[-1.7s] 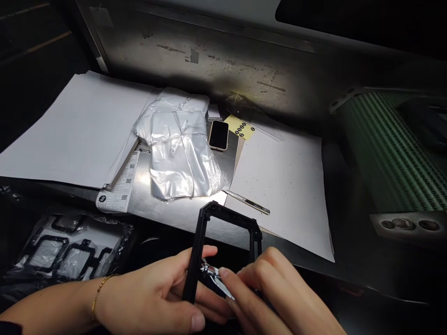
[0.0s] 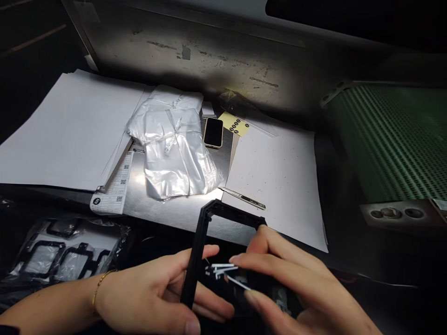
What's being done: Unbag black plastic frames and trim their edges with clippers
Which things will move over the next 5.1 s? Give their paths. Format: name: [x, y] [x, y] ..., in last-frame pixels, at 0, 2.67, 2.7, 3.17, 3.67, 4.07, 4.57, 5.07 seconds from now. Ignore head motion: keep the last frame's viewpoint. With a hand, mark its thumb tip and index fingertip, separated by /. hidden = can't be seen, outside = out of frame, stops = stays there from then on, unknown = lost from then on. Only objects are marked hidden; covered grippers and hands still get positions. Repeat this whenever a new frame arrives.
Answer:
black plastic frame: [225, 265] [245, 290] [247, 292] [293, 330] outside [253, 302] [257, 279] [258, 302]
metal nail clippers: [223, 273] [248, 296] [252, 293] outside outside [313, 267] [308, 275] [293, 291]
left hand: [200, 332]/[220, 247] outside/[235, 267] outside/[236, 267] outside/[280, 303] outside/[271, 313] outside/[237, 293] [226, 278]/[246, 273] [238, 310]/[245, 294]
right hand: [250, 284]/[230, 263] [282, 314]/[260, 293] [282, 314]/[260, 293] outside/[290, 326] outside [324, 273]/[303, 258] [322, 283]/[298, 266] [307, 310]/[296, 291]

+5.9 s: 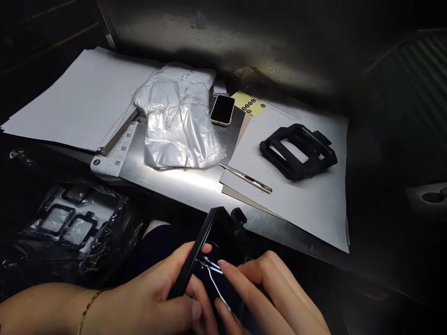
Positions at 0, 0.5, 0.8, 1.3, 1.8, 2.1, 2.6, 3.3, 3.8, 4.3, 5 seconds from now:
black plastic frame: [210, 261] [212, 266] [213, 269] [208, 264] [209, 265] [210, 264] [211, 264] [211, 262] [210, 265] [211, 266] [187, 234]
metal nail clippers: [212, 271] [219, 277] [219, 275] [218, 262] [214, 267] [218, 266] [217, 270] [214, 271] [215, 270] [238, 250] [281, 186]
right hand: [226, 294]/[224, 268] [236, 296]/[225, 276] [241, 292]/[225, 280] [232, 275]/[221, 254] [225, 287]/[219, 264] [232, 287]/[220, 269] [232, 287]/[224, 270] [216, 299]/[216, 272] [238, 276]/[220, 272] [254, 263]/[242, 243] [278, 188]/[284, 184]

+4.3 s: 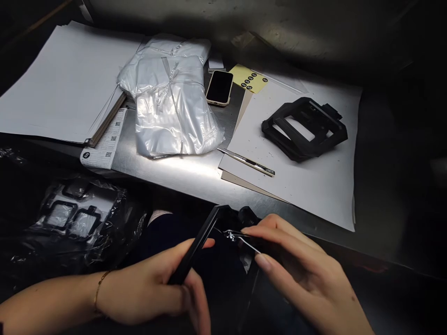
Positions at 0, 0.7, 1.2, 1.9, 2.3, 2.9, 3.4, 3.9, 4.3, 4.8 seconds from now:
black plastic frame: [211, 256] [182, 225] [178, 215] [173, 205] [182, 206] [185, 224] [177, 230] [179, 234] [183, 232] [186, 229]
metal nail clippers: [239, 239] [286, 167] stops
cream-handled utility knife: [247, 162] [247, 162] [235, 155] [228, 125] [204, 165] [181, 218] [167, 226] [178, 233] [195, 232] [194, 226]
left hand: [191, 307]/[216, 239] [173, 179]/[189, 198] [176, 184]/[197, 208] [179, 183]/[203, 210] [173, 180]/[182, 190] [176, 216]/[183, 221] [175, 222]/[167, 233] [174, 224]/[165, 238] [180, 224]/[169, 237] [177, 222]/[174, 234]
right hand: [257, 252]/[243, 232] [282, 170]/[288, 165] [246, 165]/[249, 159] [242, 160]/[235, 172] [211, 196]/[215, 197] [256, 242]/[225, 207] [262, 245]/[220, 218] [268, 261]/[219, 225] [277, 263]/[225, 225] [268, 258]/[226, 221]

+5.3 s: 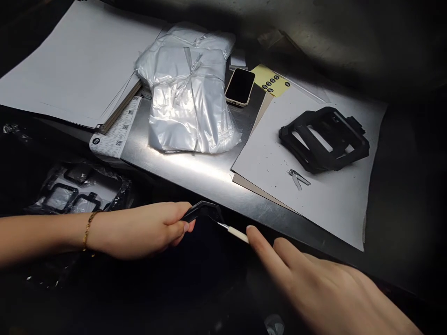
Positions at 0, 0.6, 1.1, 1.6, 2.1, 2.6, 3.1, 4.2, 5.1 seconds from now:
black plastic frame: [203, 231] [204, 229] [204, 228] [207, 228] [206, 230] [206, 231] [204, 228] [191, 219] [179, 231]
cream-handled utility knife: [239, 234] [238, 247] [239, 231] [241, 235] [243, 236] [242, 235] [262, 240] [265, 180] [265, 180]
left hand: [198, 222]/[189, 235] [195, 219]/[191, 229] [198, 220]/[192, 232] [197, 219]/[194, 227] [196, 224]/[192, 236] [196, 226]/[192, 238] [195, 219]/[191, 230] [180, 211]/[180, 218] [151, 248]/[162, 238]
right hand: [301, 275]/[248, 230] [281, 273]/[240, 235] [285, 260]/[244, 217] [294, 267]/[248, 221] [292, 276]/[247, 222] [298, 278]/[251, 225] [307, 260]/[265, 227] [192, 202]/[191, 207] [212, 226]/[208, 219]

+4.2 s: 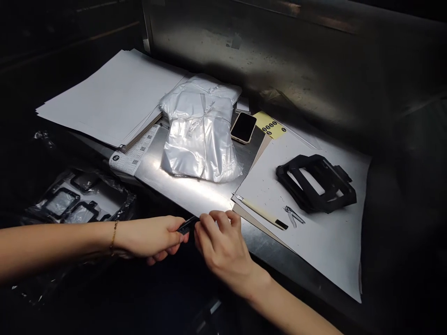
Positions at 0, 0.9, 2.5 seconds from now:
black plastic frame: [196, 244] [183, 254] [162, 254]
clear plastic bag: [199, 144] [199, 144] [187, 241]
left hand: [187, 235]/[185, 241] [159, 267]/[166, 258] [147, 238]/[143, 241]
right hand: [198, 227]/[196, 232] [212, 253]/[209, 245] [212, 232]/[208, 243]

